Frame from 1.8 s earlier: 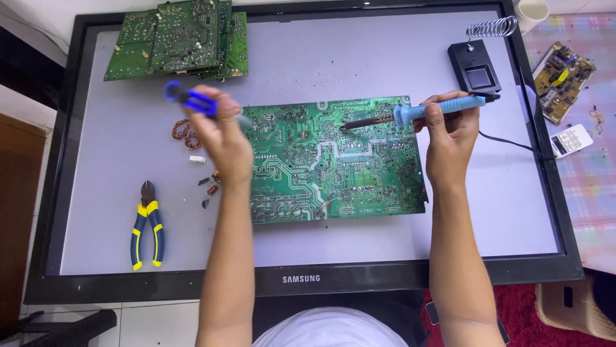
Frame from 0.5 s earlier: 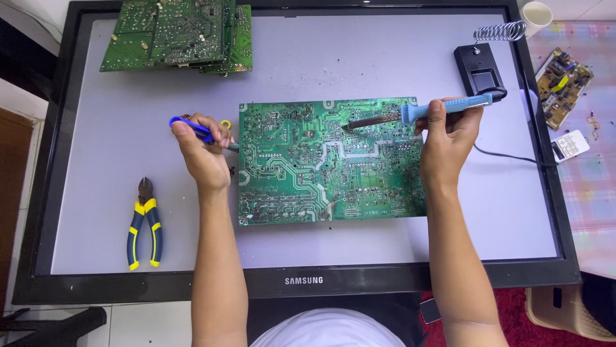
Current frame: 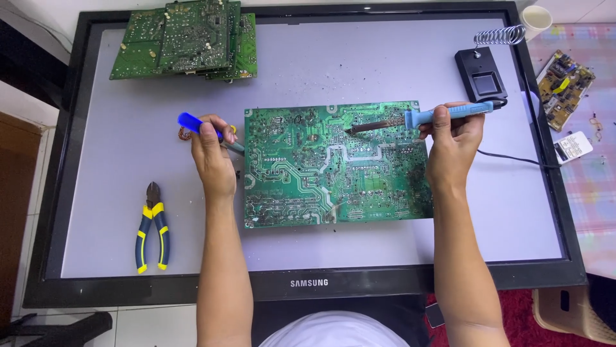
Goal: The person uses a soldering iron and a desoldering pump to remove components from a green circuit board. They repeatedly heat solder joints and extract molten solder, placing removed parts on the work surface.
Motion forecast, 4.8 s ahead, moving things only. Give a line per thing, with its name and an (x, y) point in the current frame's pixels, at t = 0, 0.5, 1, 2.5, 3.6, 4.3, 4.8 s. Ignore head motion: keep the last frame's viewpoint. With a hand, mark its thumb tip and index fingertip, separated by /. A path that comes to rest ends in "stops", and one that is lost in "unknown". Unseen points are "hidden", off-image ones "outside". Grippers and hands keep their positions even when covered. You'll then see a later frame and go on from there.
left hand: (204, 125)/(223, 126) (198, 127)/(220, 127) (201, 127)/(222, 128) (193, 130)/(217, 126) (204, 127)/(213, 123) (206, 127)/(213, 124) (224, 128)/(213, 121)
right hand: (442, 105)/(448, 106) (446, 105)/(450, 107) (420, 116)/(428, 112) (434, 108)/(440, 110) (440, 106)/(443, 107) (436, 109)/(452, 112) (434, 110)/(448, 116)

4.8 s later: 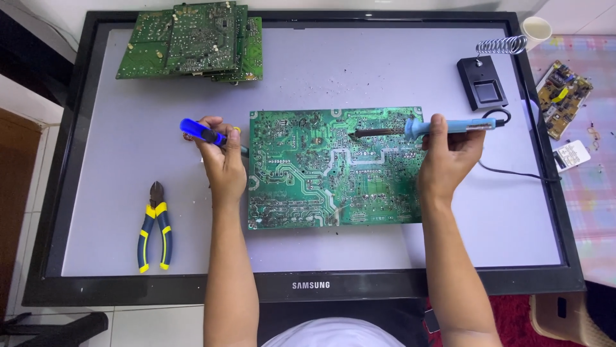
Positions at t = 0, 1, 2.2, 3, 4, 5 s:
light blue soldering iron: (422, 128) (424, 127) (423, 127) (438, 125) (424, 125) (419, 134)
blue and grey desoldering pump: (215, 138) (197, 124) (303, 94) (329, 97) (204, 125) (208, 131)
left hand: (230, 130)/(220, 123) (212, 115)/(203, 109) (319, 90)/(316, 82) (346, 93)/(343, 87) (212, 108)/(209, 107) (187, 117)/(222, 125)
right hand: (437, 116)/(452, 123) (440, 114)/(452, 120) (439, 116)/(447, 119) (455, 115)/(464, 116) (446, 116)/(457, 115) (433, 139)/(444, 129)

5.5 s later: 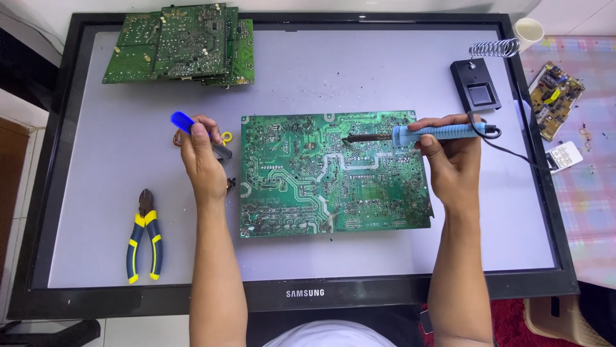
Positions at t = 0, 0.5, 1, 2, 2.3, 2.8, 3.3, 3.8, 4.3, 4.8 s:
light blue soldering iron: (412, 135) (414, 132) (416, 133) (432, 133) (442, 131) (431, 131) (420, 133) (418, 133) (415, 134) (405, 139)
blue and grey desoldering pump: (202, 136) (181, 143) (249, 102) (332, 102) (343, 109) (199, 121) (202, 151) (199, 140) (192, 146) (194, 144)
left hand: (195, 128)/(214, 124) (188, 129)/(176, 124) (266, 97)/(257, 86) (350, 101)/(342, 95) (359, 114)/(355, 108) (209, 105)/(197, 103) (160, 144)/(209, 150) (186, 130)/(204, 128) (183, 138)/(196, 134) (199, 134)/(197, 131)
right hand: (421, 133)/(435, 128) (422, 124)/(447, 125) (430, 124)/(450, 128) (448, 122)/(466, 127) (462, 119)/(477, 126) (452, 119)/(464, 124) (440, 122)/(452, 124) (438, 123)/(451, 123) (434, 125)/(449, 125) (412, 135)/(429, 129)

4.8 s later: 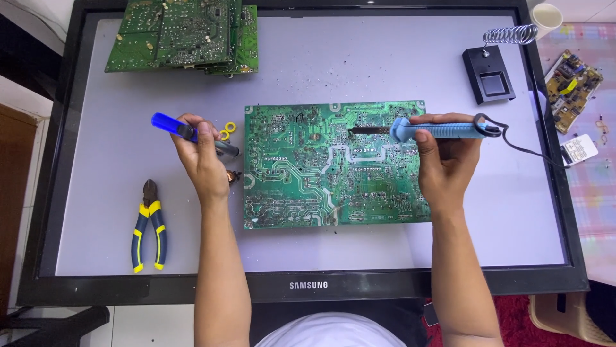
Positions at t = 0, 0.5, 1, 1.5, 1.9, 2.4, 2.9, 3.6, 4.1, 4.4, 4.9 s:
light blue soldering iron: (412, 130) (367, 119) (357, 62) (390, 60) (421, 97) (427, 123) (425, 131) (428, 125) (426, 116) (425, 118) (430, 116)
right hand: (419, 126)/(437, 120) (358, 126)/(362, 111) (351, 41)/(366, 30) (399, 34)/(407, 31) (441, 81)/(448, 75) (444, 117)/(457, 113) (451, 118)/(456, 120) (455, 111)/(456, 115) (443, 99)/(451, 102) (449, 99)/(451, 105) (460, 98)/(458, 105)

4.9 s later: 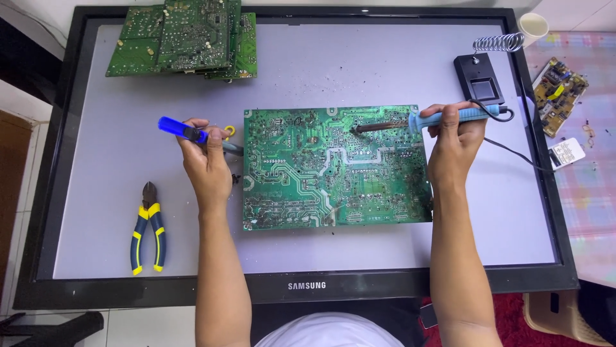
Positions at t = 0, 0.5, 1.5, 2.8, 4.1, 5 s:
light blue soldering iron: (424, 120) (419, 119) (419, 126) (438, 127) (420, 127) (421, 131)
blue and grey desoldering pump: (201, 137) (201, 136) (272, 110) (342, 101) (206, 153) (216, 144)
left hand: (211, 128)/(205, 125) (214, 129)/(207, 125) (285, 107)/(283, 93) (356, 107)/(355, 98) (173, 151)/(216, 155) (213, 139)/(228, 137)
right hand: (452, 102)/(450, 109) (439, 104)/(442, 106) (430, 113)/(441, 114) (460, 111)/(469, 112) (438, 117)/(451, 116) (438, 122)/(452, 120)

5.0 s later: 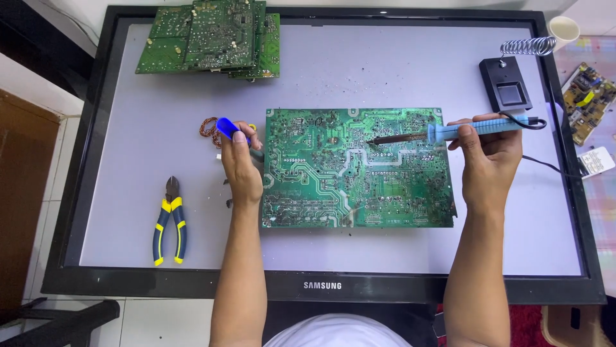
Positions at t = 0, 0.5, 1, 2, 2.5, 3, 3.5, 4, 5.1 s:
light blue soldering iron: (446, 133) (451, 133) (451, 135) (463, 130) (466, 129) stops
right hand: (465, 124)/(480, 122) (473, 124)/(486, 125) (474, 127)/(487, 125) (489, 123)/(501, 125) (491, 122)/(502, 125) (493, 122)/(502, 125) (495, 123)/(508, 126) (500, 123)/(513, 125) (493, 122)/(506, 127)

